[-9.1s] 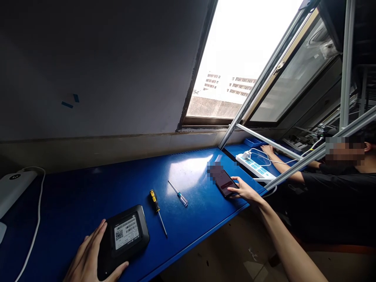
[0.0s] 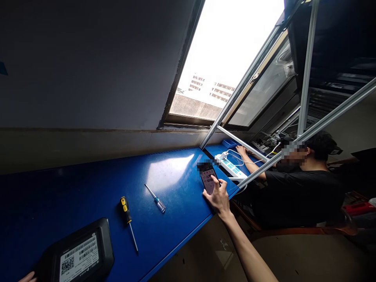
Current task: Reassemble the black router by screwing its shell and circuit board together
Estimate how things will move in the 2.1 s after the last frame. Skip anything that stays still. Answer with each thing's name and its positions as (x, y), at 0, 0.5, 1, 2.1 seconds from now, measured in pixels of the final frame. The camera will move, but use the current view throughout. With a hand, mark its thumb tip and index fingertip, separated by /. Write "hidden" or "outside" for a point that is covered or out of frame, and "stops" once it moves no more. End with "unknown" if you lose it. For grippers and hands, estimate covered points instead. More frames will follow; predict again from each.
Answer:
black smartphone: (209, 179) (209, 180) (200, 187) (165, 238)
right hand: (206, 189)/(212, 176) (206, 189)/(213, 177) (200, 200)/(208, 183) (163, 272)/(183, 222)

